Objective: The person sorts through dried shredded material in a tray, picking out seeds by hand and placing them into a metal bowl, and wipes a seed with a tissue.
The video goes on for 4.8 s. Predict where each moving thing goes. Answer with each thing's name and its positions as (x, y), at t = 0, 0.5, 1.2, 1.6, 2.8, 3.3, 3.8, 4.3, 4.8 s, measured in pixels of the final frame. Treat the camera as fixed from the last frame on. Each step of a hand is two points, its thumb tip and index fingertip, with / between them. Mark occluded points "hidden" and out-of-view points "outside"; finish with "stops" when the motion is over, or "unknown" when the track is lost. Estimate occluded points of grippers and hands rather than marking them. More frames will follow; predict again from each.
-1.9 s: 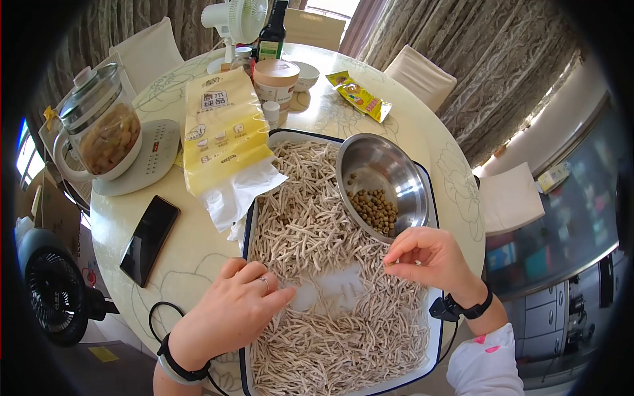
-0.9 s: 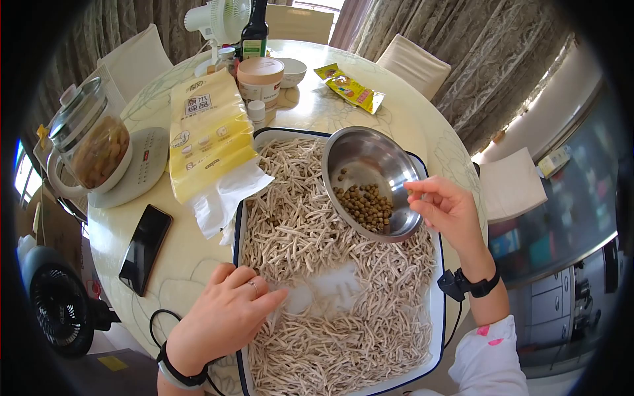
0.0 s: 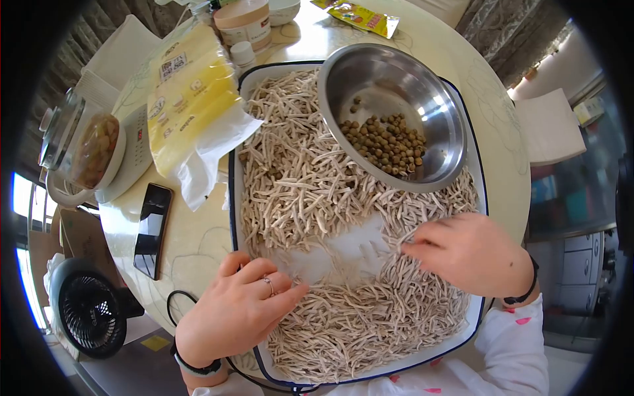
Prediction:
small round brown seed: hidden hidden hidden hidden (440, 238) (496, 160) hidden hidden hidden
left hand: (283, 308)/(303, 293) (277, 311)/(305, 297) (279, 310)/(301, 294) (304, 342)/(328, 317) (421, 342)/(386, 293) (389, 331)/(408, 297) (402, 329)/(426, 293) (393, 341)/(425, 299) (394, 340)/(425, 296)
right hand: (430, 272)/(416, 256) (445, 281)/(425, 272) (467, 295)/(450, 282) (471, 282)/(452, 269) (453, 257)/(455, 255) (500, 169)/(509, 164) (491, 185)/(492, 180) (468, 250)/(471, 249) (461, 254)/(462, 253)

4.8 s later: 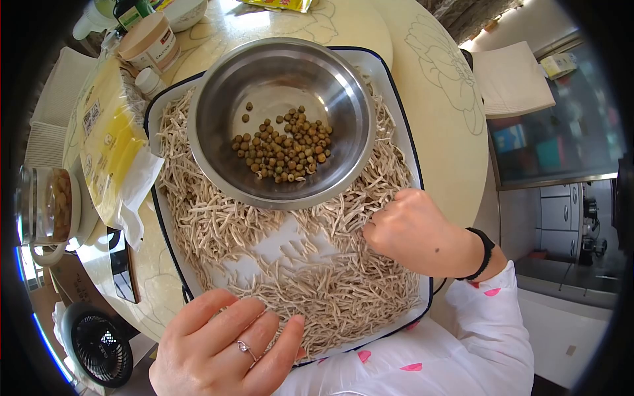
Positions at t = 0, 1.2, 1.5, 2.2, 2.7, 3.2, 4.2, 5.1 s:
small round brown seed: hidden hidden hidden hidden hidden hidden (441, 208) (419, 185)
left hand: (288, 353)/(298, 325) (295, 342)/(303, 313) (299, 329)/(306, 299) (319, 292)/(336, 266) (345, 279)/(361, 257) (326, 264)/(343, 244) (341, 256)/(352, 244) (351, 250)/(361, 239)
right hand: (393, 241)/(393, 241) (380, 168)/(376, 160) (381, 154)/(380, 147) (424, 185)/(420, 147) (413, 181)/(423, 159) (406, 188)/(418, 169) (426, 195)/(442, 179) (424, 193)/(434, 178)

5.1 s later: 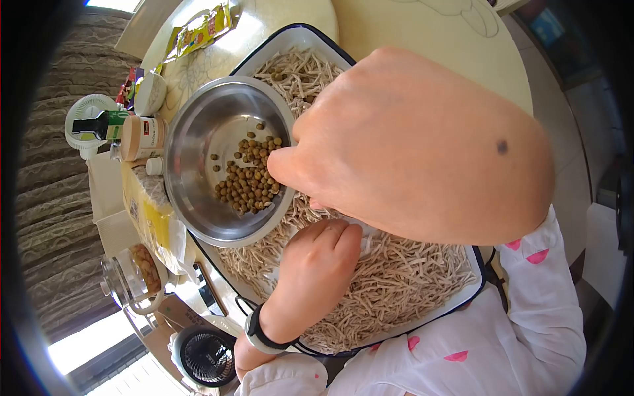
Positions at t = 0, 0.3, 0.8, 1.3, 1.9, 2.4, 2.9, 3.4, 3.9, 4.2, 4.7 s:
small round brown seed: (239, 242) (204, 246) hidden hidden hidden hidden hidden hidden hidden hidden hidden
left hand: (347, 249)/(351, 237) (221, 251)/(207, 239) (299, 265)/(303, 253) (359, 235)/(363, 218) (390, 270)/(390, 258) (378, 254)/(390, 231) (399, 244)/(406, 229) (199, 242)/(187, 227) (178, 322)/(155, 310) (161, 357)/(136, 333) (233, 332)/(202, 297)
right hand: (340, 198)/(346, 175) (334, 197)/(330, 171) (340, 195)/(328, 165) (338, 195)/(335, 175) (338, 198)/(344, 178) (338, 201)/(347, 178) (339, 187)/(345, 168) (335, 210)/(341, 176) (341, 192)/(335, 165) (352, 208)/(356, 198) (397, 220)/(396, 217)

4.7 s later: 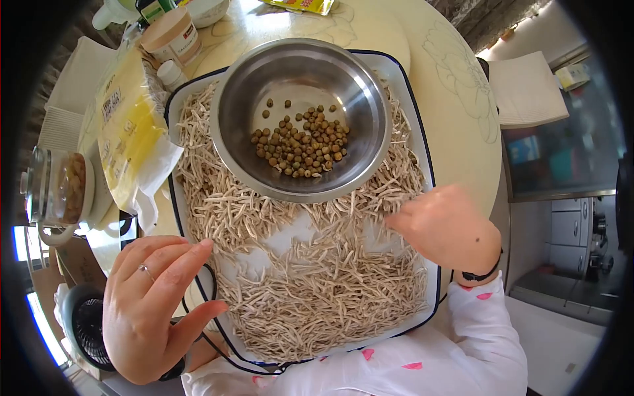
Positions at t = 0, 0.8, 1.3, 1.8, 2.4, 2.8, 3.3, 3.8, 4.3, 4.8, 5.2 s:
left hand: (221, 311)/(202, 249) (239, 321)/(216, 249) (239, 322)/(209, 251) (237, 321)/(204, 247) unknown
right hand: (413, 234)/(413, 232) (441, 244)/(442, 242) (422, 242)/(430, 238) (419, 246)/(424, 242) (418, 249)/(420, 247) (421, 250)/(423, 247) (420, 173)/(417, 166) (419, 258)/(416, 254) (417, 229)/(413, 225) (424, 228)/(423, 224) (426, 233)/(420, 227)

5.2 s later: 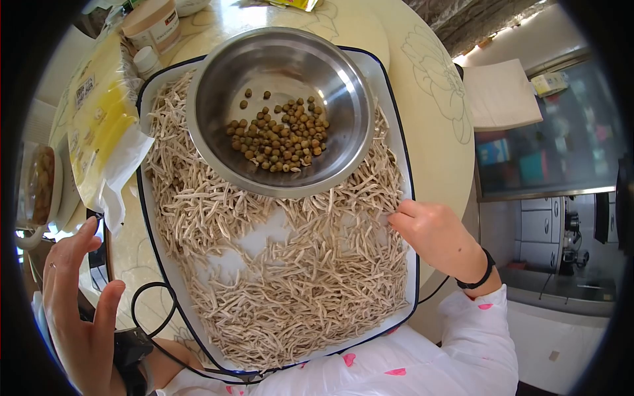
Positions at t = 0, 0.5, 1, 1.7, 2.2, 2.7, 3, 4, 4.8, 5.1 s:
small round brown seed: hidden hidden hidden hidden (373, 217) (387, 233) (415, 163) hidden hidden hidden
left hand: (109, 282)/(86, 227) (87, 304)/(60, 257) (146, 273)/(118, 210) (184, 297)/(156, 221) (184, 297)/(151, 221) (174, 292)/(144, 219) (177, 295)/(146, 220) (182, 290)/(153, 215) stops
right hand: (404, 230)/(398, 224) (400, 232)/(404, 230) (402, 230)/(406, 225) (404, 206)/(400, 201) (383, 224)/(379, 215) (396, 234)/(392, 228) (416, 171)/(416, 156) (395, 268)/(370, 262) (397, 232)/(395, 227) (391, 249)/(391, 245)

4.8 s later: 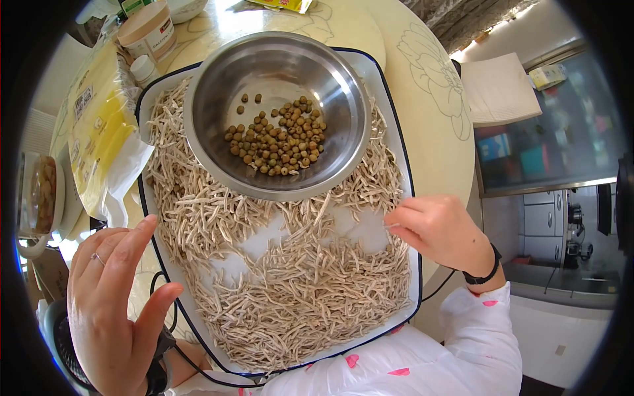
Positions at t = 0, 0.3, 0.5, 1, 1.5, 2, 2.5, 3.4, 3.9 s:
small round brown seed: hidden hidden hidden hidden (367, 218) (401, 164) hidden hidden hidden
right hand: (398, 232)/(396, 226) (392, 248)/(392, 244) (393, 235)/(388, 233) (387, 218)/(379, 213) (376, 224)/(374, 218) (401, 172)/(398, 157) (381, 198)/(371, 190) (383, 209)/(375, 199) (394, 205)/(391, 201)

